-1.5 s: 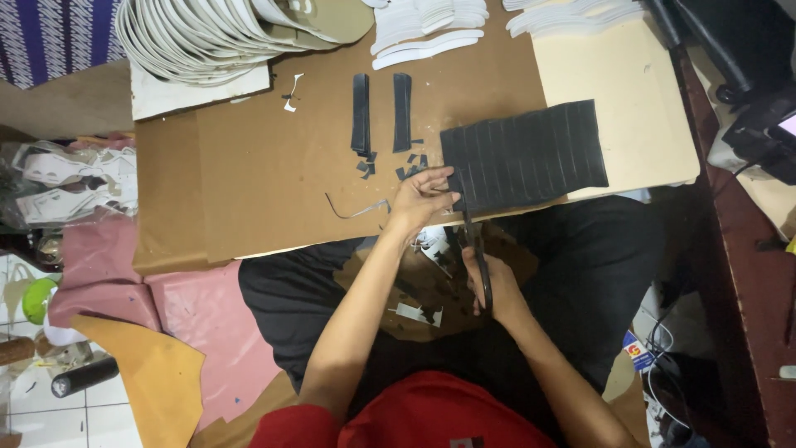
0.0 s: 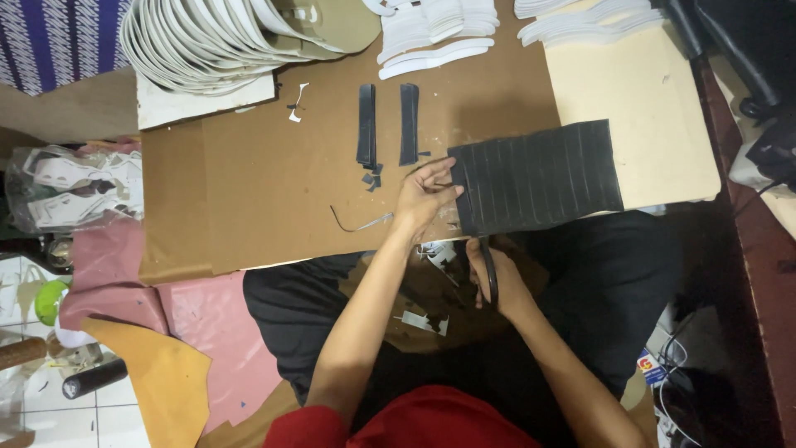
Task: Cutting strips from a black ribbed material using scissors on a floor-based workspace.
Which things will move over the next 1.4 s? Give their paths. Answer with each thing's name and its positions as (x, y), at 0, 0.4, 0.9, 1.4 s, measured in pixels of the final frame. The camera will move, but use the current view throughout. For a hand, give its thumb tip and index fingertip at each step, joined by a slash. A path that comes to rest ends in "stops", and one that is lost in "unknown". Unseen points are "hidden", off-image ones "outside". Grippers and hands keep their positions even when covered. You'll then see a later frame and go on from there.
right hand: (473, 236)/(472, 277) (471, 235)/(472, 277) (469, 224)/(474, 268) (467, 220)/(474, 263)

